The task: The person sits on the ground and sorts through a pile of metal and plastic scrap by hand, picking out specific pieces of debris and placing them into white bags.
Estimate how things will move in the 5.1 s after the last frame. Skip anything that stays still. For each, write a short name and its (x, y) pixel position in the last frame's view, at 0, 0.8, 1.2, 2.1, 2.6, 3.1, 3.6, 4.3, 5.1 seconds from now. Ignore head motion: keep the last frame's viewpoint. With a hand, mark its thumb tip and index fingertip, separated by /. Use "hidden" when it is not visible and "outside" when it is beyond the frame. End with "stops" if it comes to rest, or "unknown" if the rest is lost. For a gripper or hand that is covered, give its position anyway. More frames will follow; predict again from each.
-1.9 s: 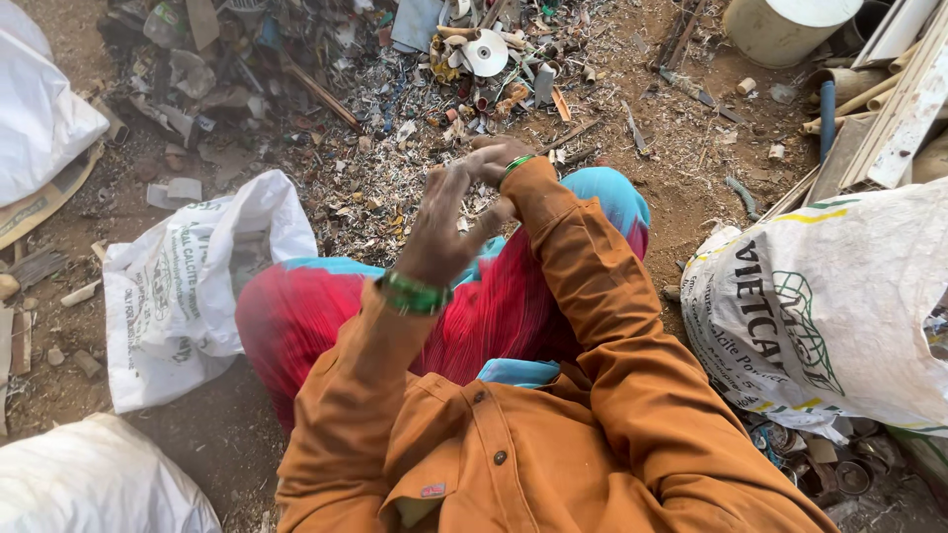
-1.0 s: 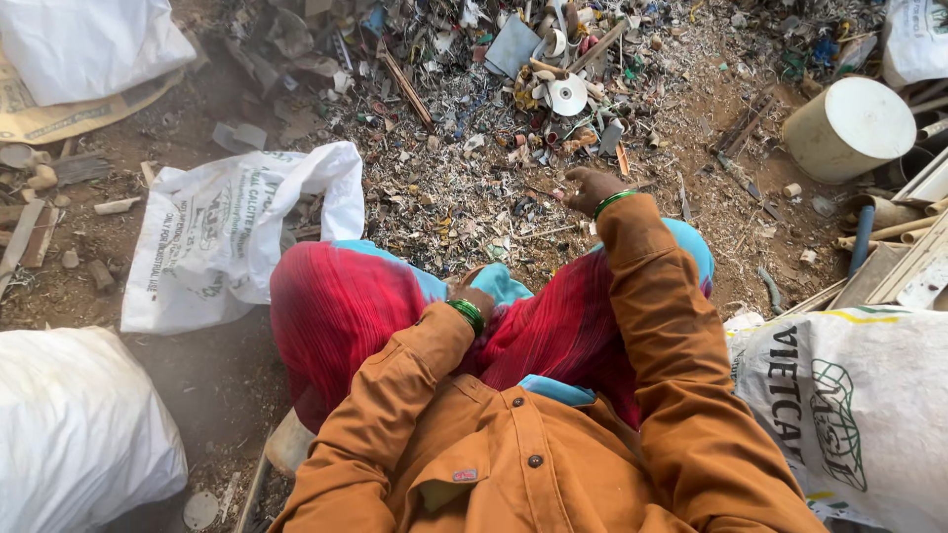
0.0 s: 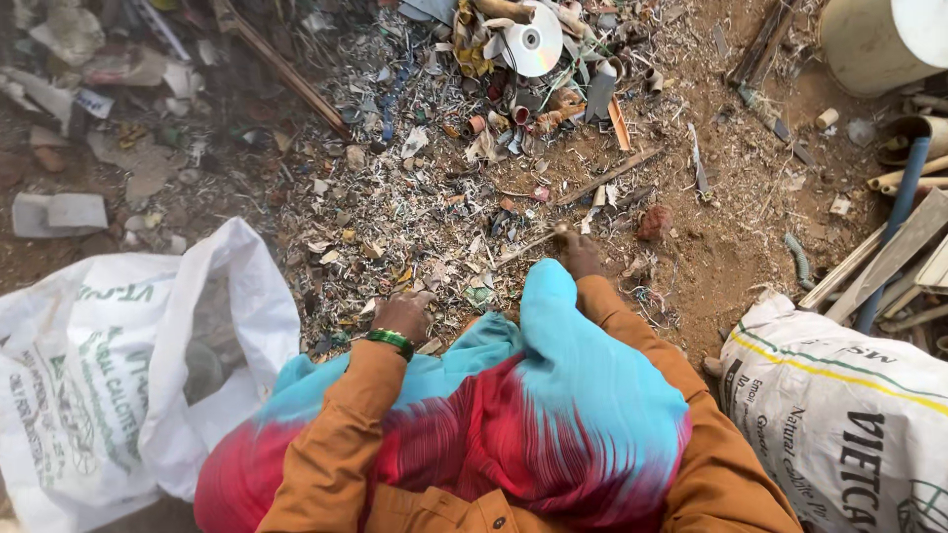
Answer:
thin wooden stick: (610, 175) (607, 167) (611, 63) (552, 31) (475, 76) (489, 34) (441, 51) (370, 76) (383, 139)
compact disc: (532, 38) (532, 38) (532, 38) (532, 38) (446, 46) (465, 57) (451, 77) (462, 133) (460, 151)
white plastic pipe elbow piece: hidden hidden hidden hidden outside (486, 25) (490, 69) (490, 69) (473, 85)
round white pipe socket: hidden hidden hidden hidden hidden hidden hidden (363, 76) (306, 272)
left hand: (425, 324)/(429, 302) (416, 312)/(414, 287) (418, 313)/(414, 290) (418, 319)/(413, 296) (418, 316)/(413, 293) (416, 320)/(411, 298) (424, 320)/(421, 297) (433, 314)/(429, 295) (393, 270)/(393, 258)
right hand: (559, 253)/(566, 240) (574, 203)/(583, 193) (611, 108)/(627, 90) (589, 76)/(597, 75) (555, 111)/(539, 105) (547, 82)/(537, 71) outside (465, 85)/(460, 85) (473, 132)/(463, 129)

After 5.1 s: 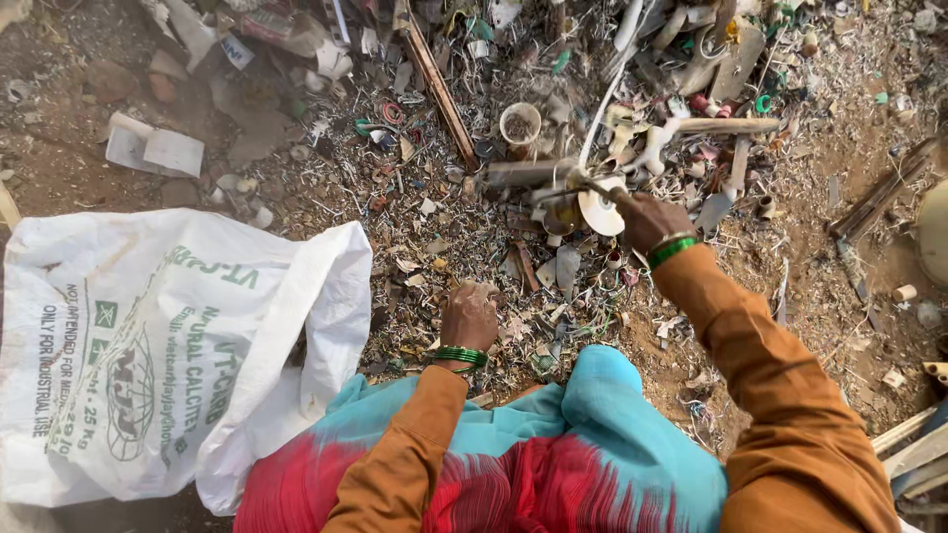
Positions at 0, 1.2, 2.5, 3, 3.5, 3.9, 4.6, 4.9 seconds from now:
thin wooden stick: (575, 188) (545, 90) (646, 207) (582, 259) (678, 246) (588, 270) (579, 251) (692, 204)
compact disc: (603, 206) (560, 201) (570, 213) (536, 212) (527, 226) (503, 235) (495, 235) hidden
white plastic pipe elbow piece: (652, 151) hidden (712, 137) (712, 137) (712, 137) (712, 137) (672, 140) (660, 148)
crumpled brown tape scrap: hidden hidden hidden hidden hidden (552, 201) (531, 191) (488, 311)
left hand: (490, 301)/(494, 288) (475, 292)/(478, 282) (478, 288)/(479, 278) (478, 290)/(480, 278) (479, 291)/(481, 279) (477, 290)/(479, 278) (470, 293)/(472, 282) (471, 296)/(474, 285)
right hand: (631, 196)/(617, 186) (582, 125)/(576, 113) (661, 255)/(654, 249) (604, 292)/(599, 279) (672, 278)/(667, 273) (623, 301)/(616, 285) (617, 291)/(603, 267) (684, 246)/(678, 243)

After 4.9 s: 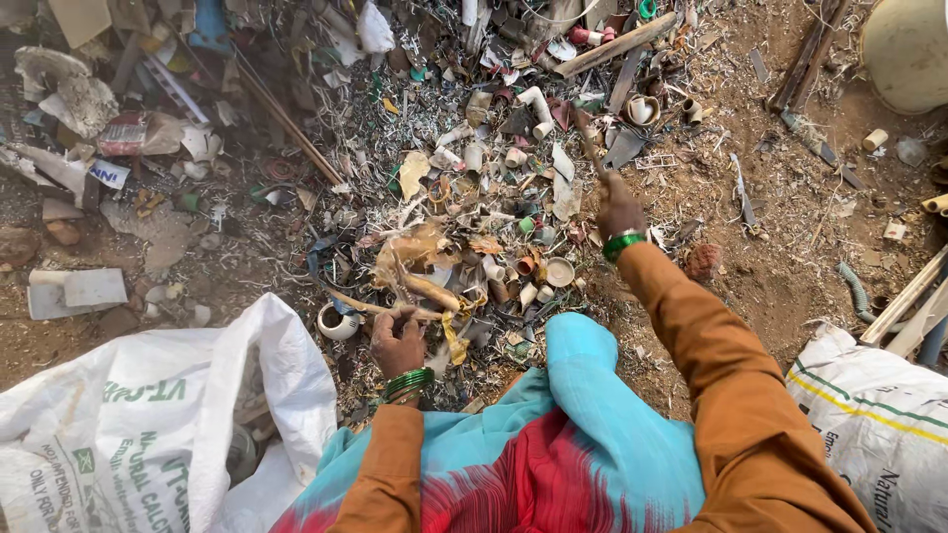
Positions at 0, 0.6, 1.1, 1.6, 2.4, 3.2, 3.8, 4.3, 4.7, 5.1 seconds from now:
thin wooden stick: (590, 148) (544, 219) (487, 222) (544, 135) (516, 243) (556, 215) (404, 164) (425, 285) (324, 206) (415, 258)
white plastic pipe elbow piece: (536, 111) (425, 169) (382, 202) (388, 220) (388, 220) (388, 220) (388, 220) (401, 321) (368, 338) (368, 338)
left hand: (412, 321)/(410, 311) (413, 323)/(404, 314) (409, 323)/(401, 318) (406, 329)/(398, 313) (406, 331)/(404, 322) (407, 334)/(404, 332) (390, 351)/(390, 343) (361, 355)/(358, 347) stops
right hand: (600, 190)/(596, 189) (563, 224)/(547, 220) (510, 239)/(496, 233) (566, 174)/(558, 161) (544, 291)/(538, 247) (569, 236)/(561, 232) (443, 183)/(445, 184) (441, 288)/(419, 277) (365, 212)/(364, 213) (442, 249)/(426, 253)

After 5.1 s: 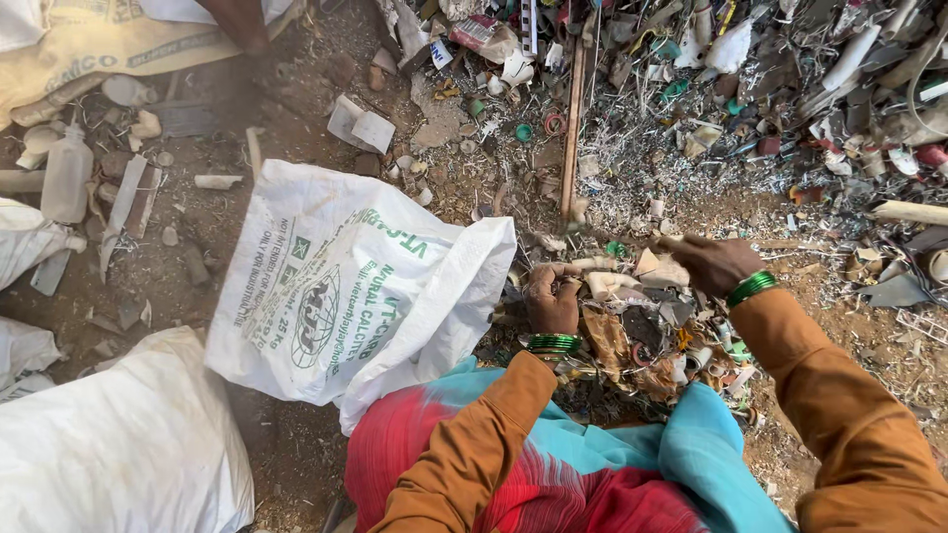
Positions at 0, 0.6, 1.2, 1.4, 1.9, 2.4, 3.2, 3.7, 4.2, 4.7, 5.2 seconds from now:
thin wooden stick: (646, 238) (615, 266) (686, 220) (704, 164) (713, 321) hidden hidden hidden hidden hidden hidden
left hand: (571, 279)/(574, 272) (572, 285)/(578, 277) (573, 282)/(580, 276) (574, 282)/(579, 277) (602, 289)/(608, 288) (594, 419)/(596, 411) (594, 441)/(593, 433) (593, 437)/(591, 429) (584, 430)/(580, 423) (603, 409)/(597, 394) (580, 422)/(578, 405)
right hand: (679, 248)/(657, 242) (670, 281)/(650, 261) (715, 245)/(700, 231) (737, 210)/(722, 199) (759, 367)/(743, 337) (881, 467)/(889, 427) outside outside (632, 389)/(630, 344) (655, 439)/(646, 416) (598, 368)/(576, 338)

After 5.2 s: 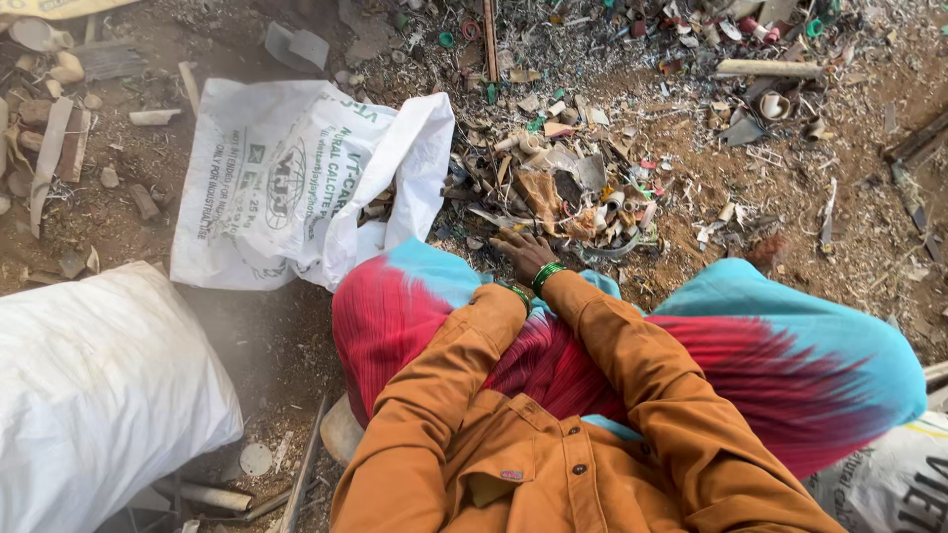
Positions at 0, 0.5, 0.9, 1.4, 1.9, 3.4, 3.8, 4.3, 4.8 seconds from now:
curved beige hose piece: hidden (512, 160) (578, 202) stops
crumpled brown tape scrap: (538, 194) (632, 143) (641, 156) (641, 156) (641, 156) hidden hidden hidden hidden
left hand: (517, 314)/(513, 303) (476, 212)/(469, 204) (428, 151)/(399, 124) (478, 200)/(473, 192) (480, 215)/(474, 199) (394, 167)/(344, 166) (369, 178)/(341, 171) (468, 209)/(443, 179) (461, 212)/(450, 194)
right hand: (522, 258)/(498, 235) (573, 169)/(575, 138) (544, 197)/(526, 185) (541, 206)/(549, 190) (526, 197)/(522, 178) (671, 194)/(677, 201) (455, 190)/(459, 163) (535, 247)/(532, 234) (529, 238)/(535, 216)

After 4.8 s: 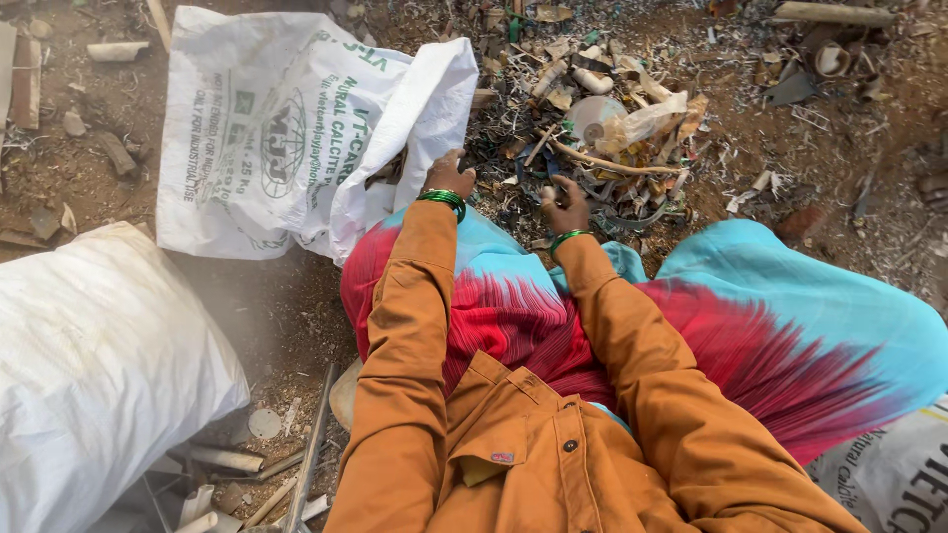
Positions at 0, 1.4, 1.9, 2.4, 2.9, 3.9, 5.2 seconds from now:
compact disc: (595, 121) (595, 121) (595, 121) (595, 121) (595, 121) (595, 121) (637, 140)
curved beige hose piece: (610, 164) (637, 135) (580, 199) (550, 187) (218, 208) hidden (299, 331)
left hand: (473, 172)/(461, 151) (475, 186)/(479, 170) (519, 204)/(514, 169) (489, 166)/(508, 168) (187, 300)/(207, 293) (304, 286)/(293, 274) (454, 96)/(425, 76)
right hand: (546, 202)/(554, 178) (646, 180)/(654, 169) (622, 209)/(614, 192) (589, 202)/(585, 173) (636, 180)/(642, 154) (596, 224)/(599, 199) (654, 147)/(663, 143)

